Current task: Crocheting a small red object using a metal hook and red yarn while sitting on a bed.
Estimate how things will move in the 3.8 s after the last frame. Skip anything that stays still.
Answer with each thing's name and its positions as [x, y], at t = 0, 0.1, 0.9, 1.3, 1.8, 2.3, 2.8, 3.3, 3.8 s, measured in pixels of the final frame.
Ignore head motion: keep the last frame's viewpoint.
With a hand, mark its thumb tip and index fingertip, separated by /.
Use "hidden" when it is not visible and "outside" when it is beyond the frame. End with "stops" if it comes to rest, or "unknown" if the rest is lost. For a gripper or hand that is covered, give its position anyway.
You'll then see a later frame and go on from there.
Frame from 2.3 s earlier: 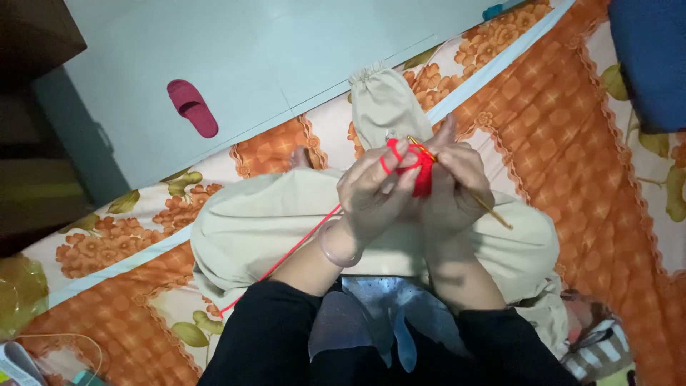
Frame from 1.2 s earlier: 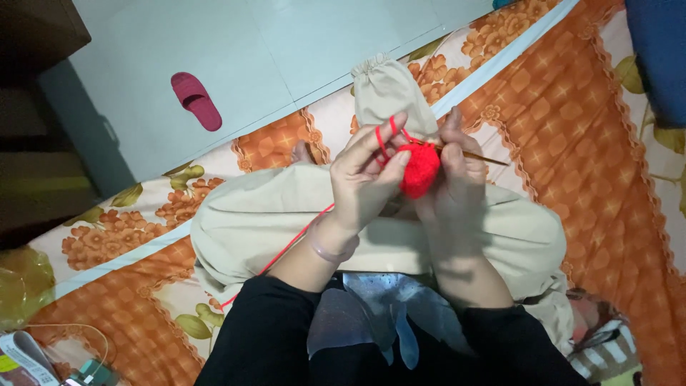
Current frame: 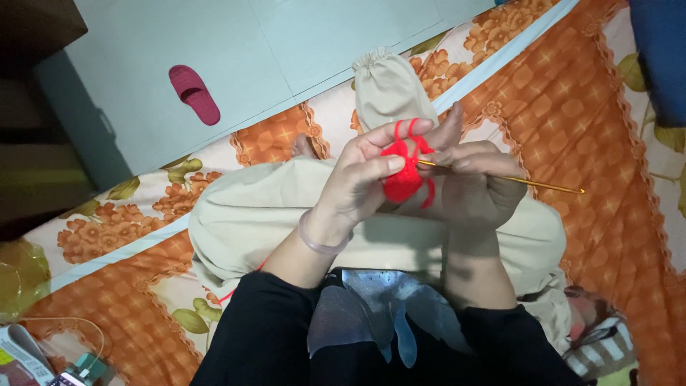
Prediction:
gold metal crochet hook: [501, 177] [502, 171] [480, 160] [484, 156] [493, 152] [496, 160] [501, 195] [501, 154] [496, 193]
red crochet piece with yarn: [403, 175] [405, 175] [422, 170] [428, 171] [428, 172] [429, 173] [430, 169] [431, 175] [428, 169]
left hand: [400, 160]/[421, 122] [401, 161]/[425, 124] [423, 157]/[403, 114] [428, 162]/[411, 118] [410, 154]/[403, 119] stops
right hand: [475, 163]/[457, 168] [476, 164]/[460, 165] [465, 159]/[448, 155] [464, 152]/[446, 150] [481, 149]/[458, 150] [475, 154]/[455, 158] [451, 171]/[438, 165] [483, 149]/[462, 152] [446, 162]/[435, 167]

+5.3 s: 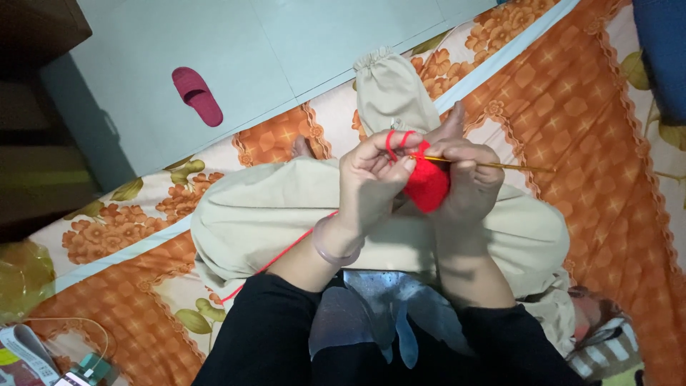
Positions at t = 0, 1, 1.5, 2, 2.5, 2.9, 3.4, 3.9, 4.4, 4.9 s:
gold metal crochet hook: [485, 164] [521, 136] [541, 139] [503, 159] [484, 155] [481, 152] [477, 148] [489, 164] [503, 164] [481, 141]
red crochet piece with yarn: [427, 181] [457, 189] [471, 188] [442, 176] [442, 172] [442, 167] [431, 172] [422, 172] [416, 180] [415, 182]
left hand: [416, 156]/[415, 133] [413, 157]/[418, 140] [433, 165]/[419, 161] [433, 164]/[420, 116] [434, 164]/[416, 118] [436, 163]/[439, 148] [426, 149]/[417, 117] [417, 153]/[409, 118] [412, 163]/[423, 127] [418, 162]/[424, 133]
right hand: [471, 163]/[451, 158] [516, 140]/[498, 143] [540, 145]/[523, 146] [480, 153]/[464, 150] [488, 155]/[467, 148] [471, 139]/[459, 131] [471, 143]/[455, 131] [476, 160]/[460, 151] [492, 165]/[464, 157] [480, 140]/[462, 150]

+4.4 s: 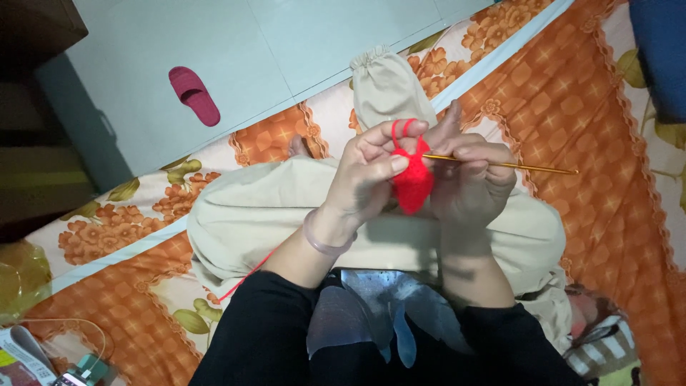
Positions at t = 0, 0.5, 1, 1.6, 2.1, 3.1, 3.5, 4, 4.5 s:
gold metal crochet hook: [499, 164] [478, 141] [480, 159] [498, 141] [489, 151] [503, 152] [513, 182] [455, 210] [476, 197]
red crochet piece with yarn: [413, 180] [412, 182] [427, 177] [429, 175] [429, 176] [430, 176] [431, 174] [419, 162] [423, 174]
left hand: [408, 163]/[420, 126] [414, 162]/[421, 132] [424, 163]/[415, 129] [420, 153]/[417, 125] [421, 156]/[418, 127] [419, 153]/[417, 130] [415, 157]/[413, 137] [415, 151]/[404, 128] [413, 151]/[412, 130]
right hand: [489, 164]/[461, 157] [477, 140]/[459, 149] [471, 159]/[453, 156] [493, 139]/[471, 144] [480, 149]/[460, 149] [483, 148]/[462, 152] [465, 160]/[451, 167] [427, 176]/[421, 162] [450, 181]/[435, 168]

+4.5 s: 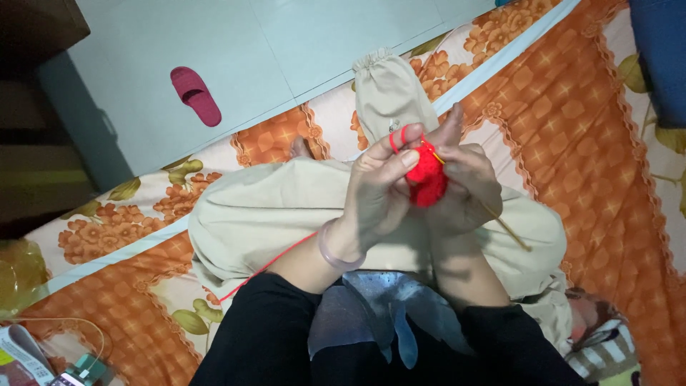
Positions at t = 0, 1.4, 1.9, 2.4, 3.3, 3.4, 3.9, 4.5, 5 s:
gold metal crochet hook: [478, 198] [496, 151] [582, 152] [530, 137] [549, 135] [542, 132] [494, 151] [486, 162] [470, 148]
red crochet piece with yarn: [426, 175] [440, 180] [512, 192] [472, 181] [487, 177] [477, 177] [437, 170] [428, 172] [434, 147]
left hand: [415, 152]/[415, 131] [421, 149]/[423, 126] [462, 201]/[454, 192] [398, 177]/[390, 197] [443, 171]/[479, 133] [411, 168]/[436, 145] [434, 154]/[398, 86] [431, 152]/[404, 99] [429, 150]/[439, 137]
right hand: [452, 182]/[437, 169] [481, 149]/[463, 149] [538, 154]/[539, 138] [529, 138]/[509, 138] [544, 134]/[527, 128] [540, 136]/[526, 130] [478, 142]/[460, 142] [475, 157]/[457, 152] [463, 137]/[464, 117]

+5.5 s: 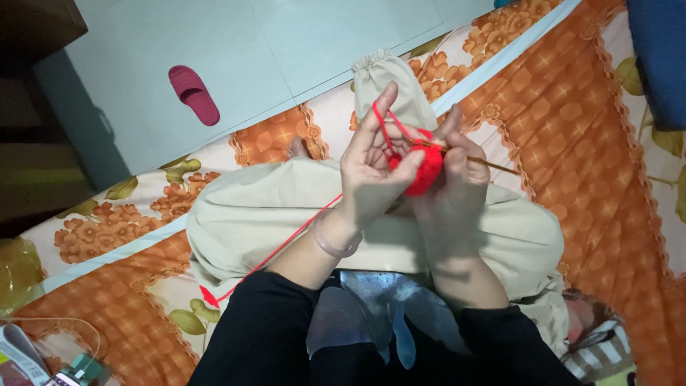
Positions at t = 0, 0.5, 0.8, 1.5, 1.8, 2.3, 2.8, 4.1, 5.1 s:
gold metal crochet hook: [466, 157] [483, 166] [494, 175] [508, 174] [485, 141] [487, 149] [499, 157] [460, 201] [467, 163]
red crochet piece with yarn: [423, 167] [424, 167] [418, 170] [403, 181] [414, 169] [428, 171] [423, 171] [423, 171] [413, 171]
left hand: [423, 148]/[387, 86] [417, 153]/[382, 85] [411, 157]/[390, 87] [404, 165]/[422, 101] [418, 158]/[410, 94] [424, 157]/[408, 96] [414, 154]/[400, 101] [417, 150]/[386, 101] [411, 152]/[403, 113]
right hand: [456, 150]/[457, 130] [464, 160]/[460, 150] [477, 167]/[464, 156] [483, 169]/[462, 164] [486, 139]/[468, 142] [486, 145]/[462, 144] [487, 150]/[464, 157] [429, 176]/[426, 155] [492, 169]/[465, 166]

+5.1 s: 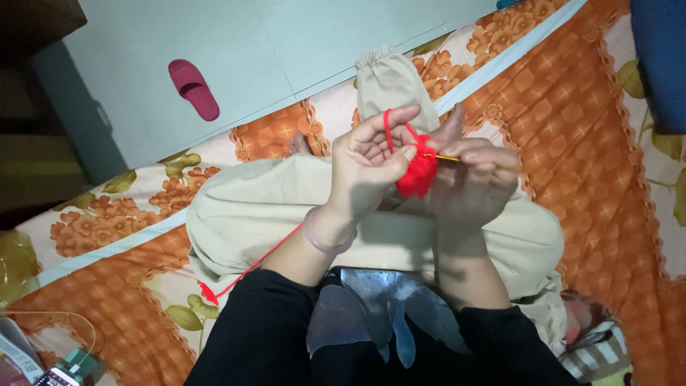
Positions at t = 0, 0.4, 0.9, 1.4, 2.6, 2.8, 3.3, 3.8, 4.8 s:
gold metal crochet hook: [472, 162] [487, 161] [474, 160] [448, 137] [495, 160] [480, 144] [481, 156] [495, 143] [508, 150]
red crochet piece with yarn: [418, 169] [434, 165] [431, 154] [431, 152] [409, 162] [410, 155] [426, 152] [440, 151] [442, 167]
left hand: [416, 149]/[409, 111] [432, 157]/[416, 117] [425, 140]/[425, 115] [425, 140]/[427, 121] [416, 148]/[421, 119] [429, 153]/[424, 120] [433, 154]/[420, 116] [438, 158]/[426, 110] [413, 142]/[417, 118]
right hand: [498, 168]/[470, 165] [481, 157]/[461, 153] [469, 154]/[457, 146] [471, 136]/[448, 121] [495, 159]/[469, 159] [488, 141]/[465, 138] [465, 150]/[448, 145] [491, 141]/[472, 137] [494, 145]/[473, 140]

